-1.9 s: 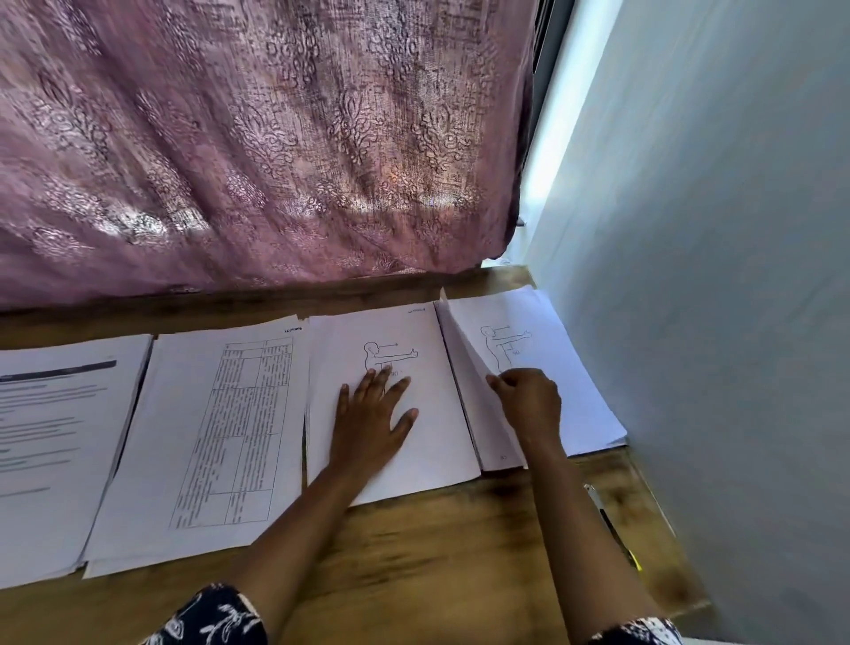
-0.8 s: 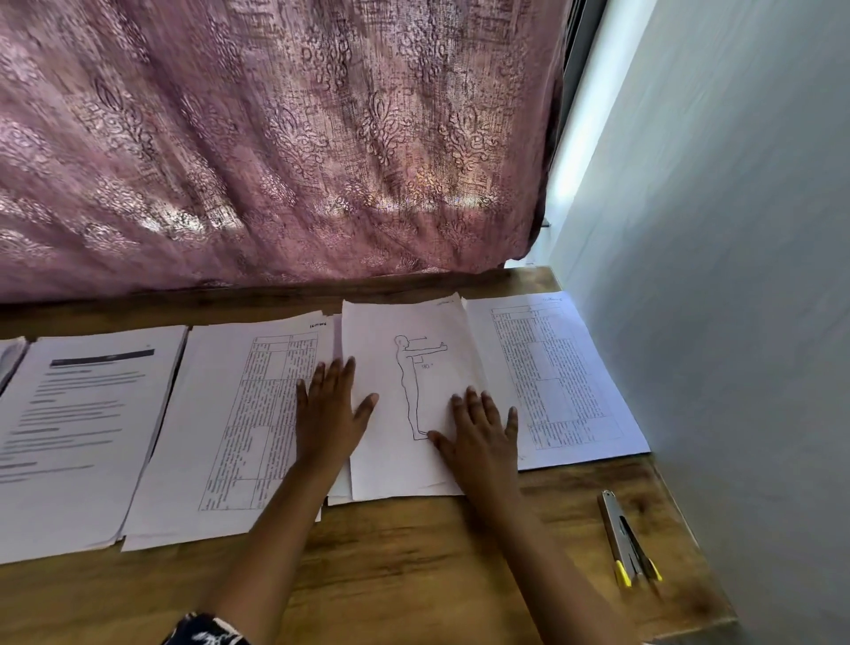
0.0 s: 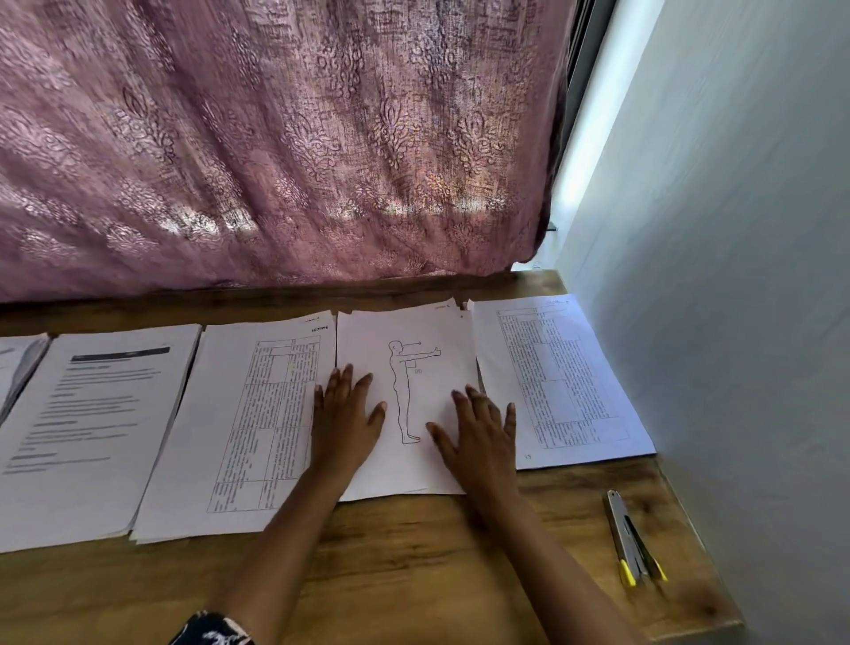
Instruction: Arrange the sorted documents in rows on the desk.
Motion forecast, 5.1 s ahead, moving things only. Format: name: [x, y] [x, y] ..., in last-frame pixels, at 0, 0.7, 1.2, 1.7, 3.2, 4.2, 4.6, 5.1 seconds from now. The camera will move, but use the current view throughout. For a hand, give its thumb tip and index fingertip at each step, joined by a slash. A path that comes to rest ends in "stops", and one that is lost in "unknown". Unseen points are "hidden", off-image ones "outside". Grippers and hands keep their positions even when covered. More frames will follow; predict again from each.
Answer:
sheet with printed table: [558, 379] [558, 379] [558, 379] [557, 374] [413, 394] [241, 421] [240, 420] [247, 416]
left hand: [382, 398]/[367, 367] [460, 404]/[446, 362] [429, 505]/[436, 416] [456, 416]/[447, 375] [366, 363]/[370, 350] [213, 440]/[223, 388] [224, 427]/[232, 391] [409, 399]/[415, 368]
right hand: [435, 421]/[458, 402] [484, 356]/[476, 344] [482, 343]/[471, 331] [484, 398]/[504, 386] [430, 370]/[453, 345] [285, 369]/[313, 335] [258, 407]/[288, 377] [463, 396]/[477, 382]

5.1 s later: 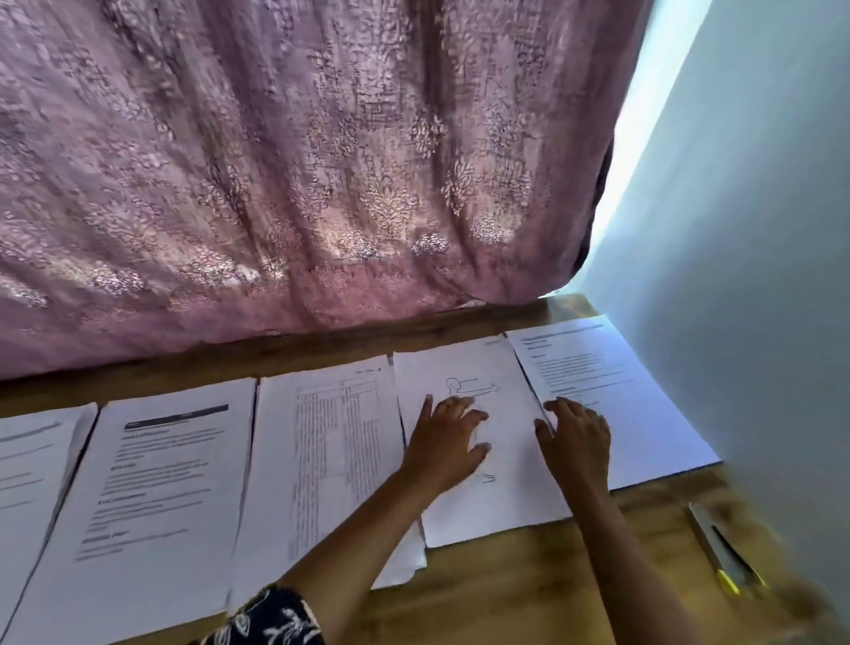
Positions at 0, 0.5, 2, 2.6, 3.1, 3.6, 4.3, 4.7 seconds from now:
text sheet with grey header: [608, 396] [606, 397] [465, 408] [40, 508] [46, 527] [57, 524] outside outside
left hand: [492, 437]/[488, 405] [540, 435]/[529, 421] [430, 397]/[425, 376] outside outside outside [528, 425]/[520, 398] [550, 423]/[544, 410]
right hand: [536, 429]/[546, 413] [552, 424]/[568, 414] [524, 394]/[549, 367] [48, 504]/[52, 500] outside/[17, 500] outside/[5, 511] [551, 428]/[559, 413] [557, 427]/[580, 413]

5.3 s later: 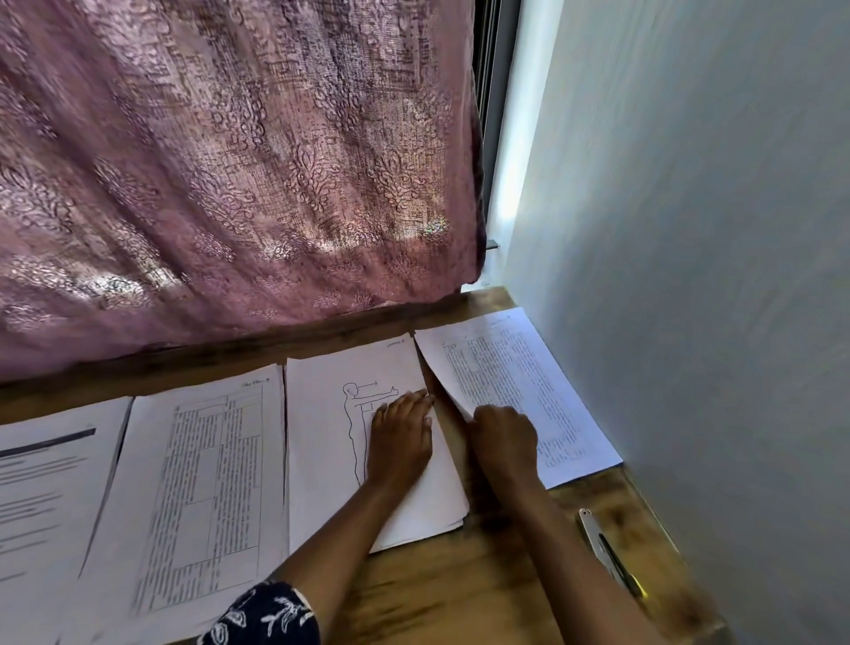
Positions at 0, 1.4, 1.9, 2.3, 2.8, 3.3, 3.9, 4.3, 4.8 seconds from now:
sheet with printed table: [515, 399] [327, 392] outside outside [161, 499] [190, 496] stops
text sheet with dark header: hidden [478, 393] [478, 393] [478, 393] [478, 393] [478, 393] [504, 388] [507, 387] [522, 379]
left hand: [424, 417]/[429, 397] [271, 393]/[270, 370] outside outside [95, 485]/[94, 453] [176, 459]/[158, 417] [451, 428]/[446, 405] [450, 428]/[447, 409] [441, 422]/[438, 398]
right hand: [478, 417]/[479, 427] [384, 383]/[392, 375] [102, 454]/[96, 459] outside [246, 455]/[258, 449] [306, 445]/[330, 430] [484, 408]/[505, 380] [463, 425]/[487, 384] [496, 396]/[498, 389]

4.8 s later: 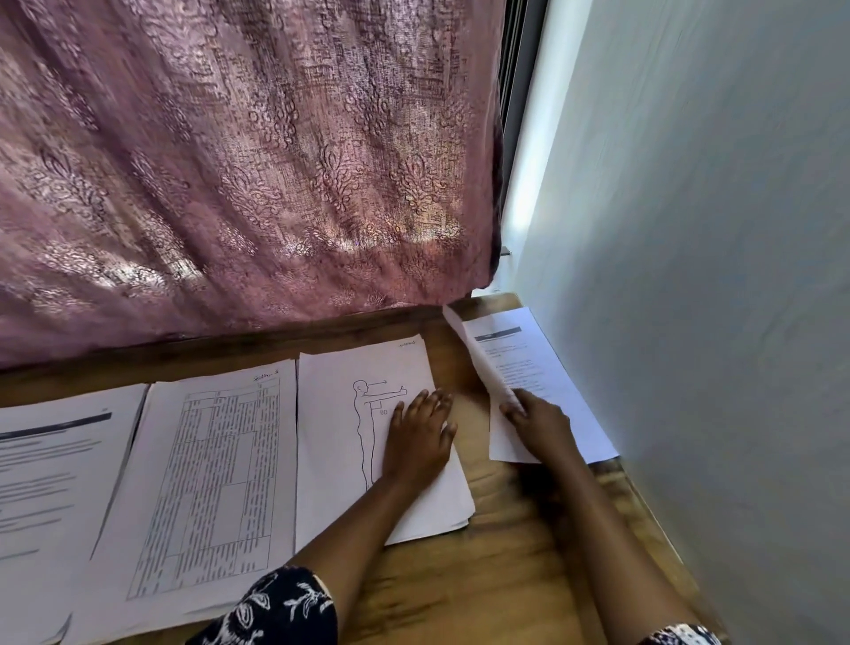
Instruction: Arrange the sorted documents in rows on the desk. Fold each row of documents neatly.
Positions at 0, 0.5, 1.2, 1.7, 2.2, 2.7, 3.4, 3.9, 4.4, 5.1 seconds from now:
sheet with human figure drawing: [372, 439] [372, 439] [372, 439] [372, 439] [372, 439] [392, 425] [482, 404] [476, 384] stops
sheet with printed table: [202, 492] [202, 492] [202, 492] [202, 492] [202, 492] [206, 476] [298, 432] [293, 441] [328, 438] [328, 438]
text sheet with dark header: [531, 386] [523, 390] [407, 340] [68, 481] [14, 524] [1, 526] [1, 526] [1, 526] [1, 526] [63, 505]
stack of figure drawing pages: [372, 444] [372, 444] [372, 444] [372, 444] [372, 444] [392, 432] [480, 411] [473, 390] stops
stack of table pages: [202, 497] [202, 497] [202, 497] [202, 497] [202, 497] [208, 483] [292, 436] [294, 446] [326, 443] [326, 443]
stack of dark-header text pages: [56, 505] [56, 505] [56, 505] [56, 505] [56, 505] [56, 505] [56, 505] [56, 505] [56, 505] [92, 505]
left hand: [450, 424]/[447, 401] [481, 374]/[474, 368] [344, 329]/[341, 320] outside outside [194, 615]/[231, 508] [310, 534]/[319, 459] [235, 454]/[208, 419] [93, 460]/[67, 431] [54, 505]/[48, 469]
right hand: [506, 401]/[507, 394] [519, 393]/[510, 395] [470, 343]/[470, 346] [137, 449]/[139, 458] [77, 478]/[108, 479] [299, 482]/[336, 446] [398, 447]/[421, 419] [281, 465]/[321, 419] [179, 476]/[217, 426] [59, 532]/[130, 476]

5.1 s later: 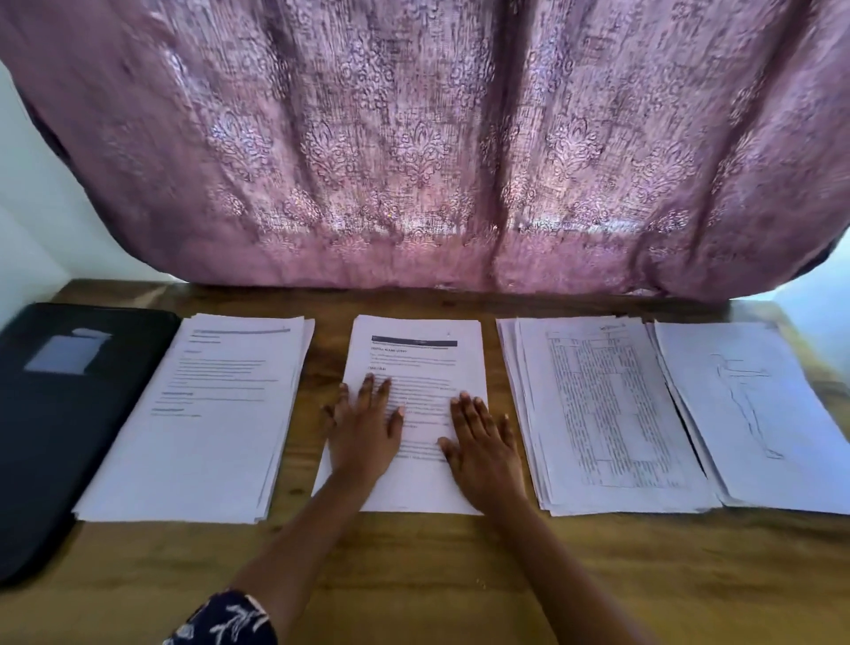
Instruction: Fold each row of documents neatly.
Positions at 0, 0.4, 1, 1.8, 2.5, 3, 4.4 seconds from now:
text sheet with grey header: [206, 412] [206, 412] [246, 414] [251, 413] [230, 522] [242, 529] [238, 507]
stack of grey-header text pages: [206, 418] [206, 418] [247, 418] [252, 417] [230, 527] [241, 535] [237, 511]
left hand: [400, 411]/[385, 380] [287, 399]/[273, 370] [193, 452]/[177, 418] [160, 407]/[135, 388] [143, 458]/[123, 417] [200, 443]/[217, 400] [201, 411]/[243, 397]
right hand: [442, 434]/[456, 401] [376, 424]/[395, 410] [260, 419]/[290, 395] [281, 411]/[288, 398] [268, 459]/[309, 423] [261, 417]/[290, 381] [268, 448]/[273, 445]

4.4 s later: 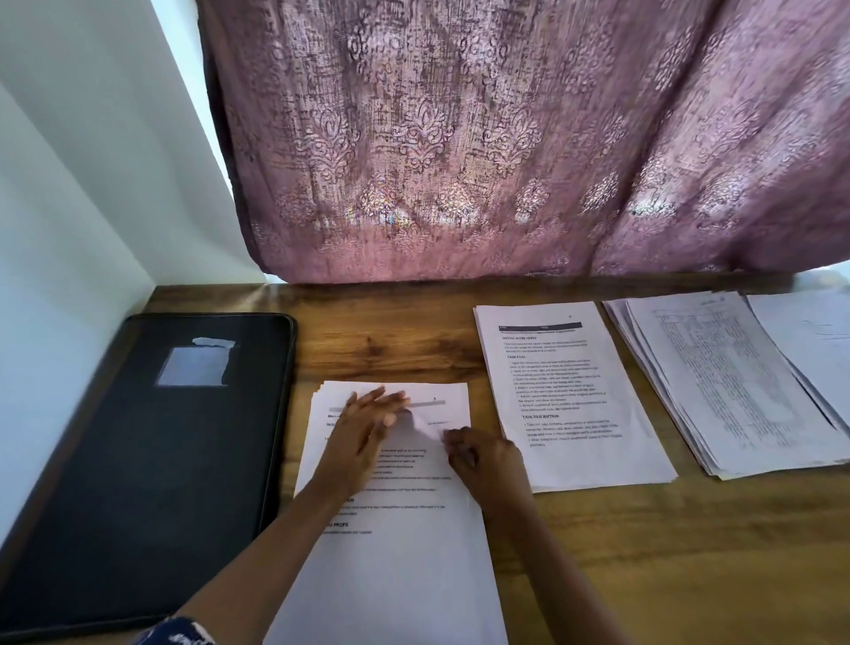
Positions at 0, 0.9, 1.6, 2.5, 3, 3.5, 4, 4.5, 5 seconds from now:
right hand: [449, 443]/[447, 439] [438, 423]/[442, 393] [440, 424]/[445, 387] [441, 399]/[472, 375] [432, 426]/[427, 416] [446, 409]/[464, 393] [448, 412]/[448, 385] [438, 419]/[449, 370] [442, 413]/[466, 403]

